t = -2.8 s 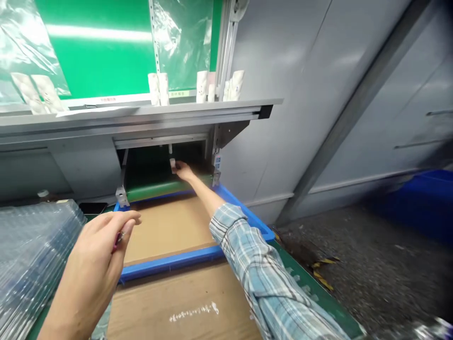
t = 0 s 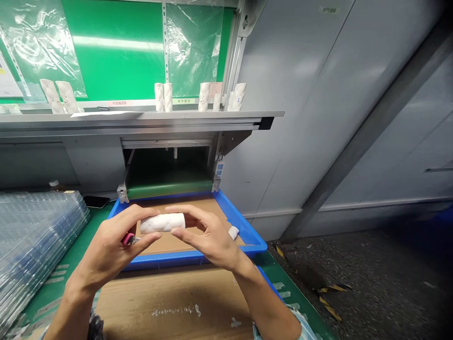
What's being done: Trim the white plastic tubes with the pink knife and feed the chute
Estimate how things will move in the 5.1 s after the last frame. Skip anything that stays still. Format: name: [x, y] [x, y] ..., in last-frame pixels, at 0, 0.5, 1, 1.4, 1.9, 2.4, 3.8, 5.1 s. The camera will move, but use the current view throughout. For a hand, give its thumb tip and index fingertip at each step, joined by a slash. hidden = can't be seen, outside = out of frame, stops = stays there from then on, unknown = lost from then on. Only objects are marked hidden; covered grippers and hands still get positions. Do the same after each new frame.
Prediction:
pink knife: [128, 240] [130, 239] [131, 238] [139, 230] [149, 219] [148, 227] [145, 235] [149, 232]
left hand: [157, 232]/[157, 215] [157, 231]/[161, 218] [156, 231]/[160, 217] [160, 230]/[152, 209] [147, 221]/[151, 217] [167, 231]/[148, 230] [167, 234]/[163, 220] [163, 233]/[146, 238]
right hand: [169, 232]/[164, 210] [168, 234]/[164, 214] [169, 234]/[163, 217] [163, 231]/[160, 219] [167, 227]/[160, 211] [168, 232]/[158, 217] [165, 241]/[163, 217] [169, 233]/[156, 219]

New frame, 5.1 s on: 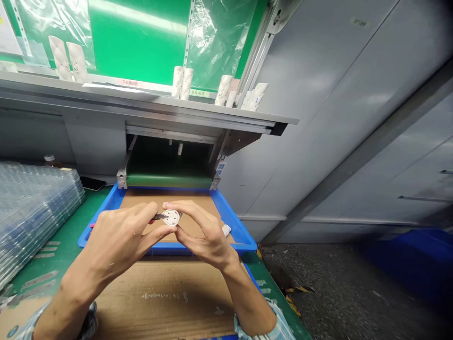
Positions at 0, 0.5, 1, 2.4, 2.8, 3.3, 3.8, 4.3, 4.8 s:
pink knife: [154, 219] [156, 227] [160, 215] [162, 212] [162, 213] [144, 217] [138, 222] [140, 260] [138, 217]
white plastic tube: [172, 217] [172, 214] [176, 215] [175, 212] [175, 213] [175, 217] [169, 226] [185, 224] [198, 253]
left hand: [170, 222]/[149, 224] [169, 225]/[161, 226] [168, 217]/[167, 214] [160, 215]/[170, 204] [159, 217]/[169, 206] [167, 216]/[171, 202] [162, 216]/[177, 220] [162, 240]/[193, 234] [142, 216]/[145, 206]
right hand: [174, 223]/[164, 207] [173, 220]/[167, 203] [167, 221]/[167, 204] [179, 217]/[171, 200] [179, 217]/[170, 202] [174, 224]/[181, 190] [169, 231]/[185, 190] [190, 211]/[173, 187] [209, 244]/[181, 212]

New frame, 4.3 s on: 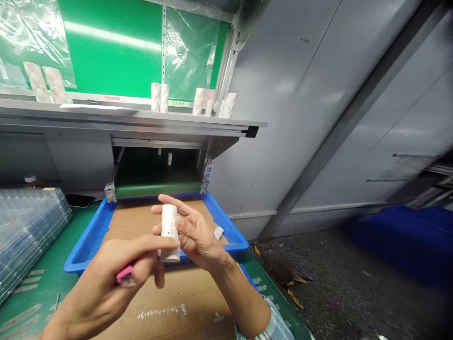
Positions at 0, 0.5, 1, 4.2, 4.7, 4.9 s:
pink knife: [126, 276] [123, 231] [142, 231] hidden hidden hidden
white plastic tube: [170, 232] [181, 260] [167, 227] hidden hidden hidden
white plastic tube: [170, 159] [170, 159] [170, 159] [170, 159] [165, 163] [164, 165]
left hand: [148, 252]/[177, 241] [125, 230]/[131, 220] [164, 237]/[144, 236] unknown
right hand: [174, 219]/[158, 197] [188, 249]/[165, 221] [161, 231]/[164, 218] [175, 164]/[178, 162] unknown

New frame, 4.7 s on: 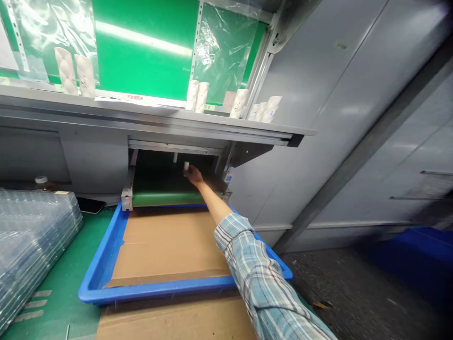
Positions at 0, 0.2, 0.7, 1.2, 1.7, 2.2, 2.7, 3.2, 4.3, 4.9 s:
pink knife: hidden hidden [179, 303] [175, 274] [176, 287] [173, 296] [179, 313] [182, 319] [170, 273] [187, 269]
white plastic tube: [187, 170] [185, 172] [222, 275] [224, 257] [222, 259] [219, 263] [225, 269] [231, 272] [229, 255] [226, 264]

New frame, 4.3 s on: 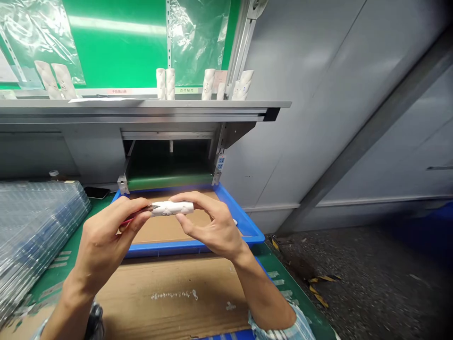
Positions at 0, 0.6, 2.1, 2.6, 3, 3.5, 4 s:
pink knife: [130, 220] [147, 221] [122, 223] [127, 233] [128, 232] [140, 228] [144, 224]
white plastic tube: [172, 208] [169, 214] [167, 212] [168, 213] [167, 214] [164, 219] [166, 223]
left hand: [144, 213]/[148, 208] [158, 221]/[156, 203] [147, 209]/[151, 209] [156, 221]/[158, 206] [156, 220]/[158, 206] [158, 225]/[154, 211] [159, 231]/[144, 227]
right hand: [178, 215]/[171, 202] [175, 220]/[167, 210] [176, 221]/[167, 210] [171, 227]/[170, 194] [170, 225]/[169, 193] [157, 231]/[158, 213] [168, 230]/[153, 217]

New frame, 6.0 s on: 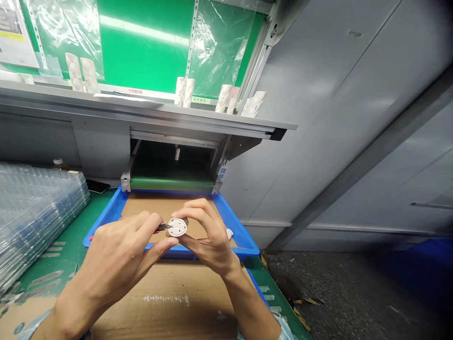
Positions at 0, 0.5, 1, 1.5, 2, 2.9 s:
pink knife: [160, 229] [162, 233] [157, 233] [161, 230] [157, 237] [170, 219]
left hand: [169, 236]/[155, 230] [170, 235]/[153, 244] [175, 235]/[168, 219] [174, 233]/[157, 236] [175, 235]/[172, 218] [164, 225]/[173, 210]
right hand: [170, 229]/[172, 216] [173, 225]/[175, 219] [167, 232]/[173, 218] [175, 225]/[181, 215] [170, 231]/[176, 217] [176, 218]/[178, 208]

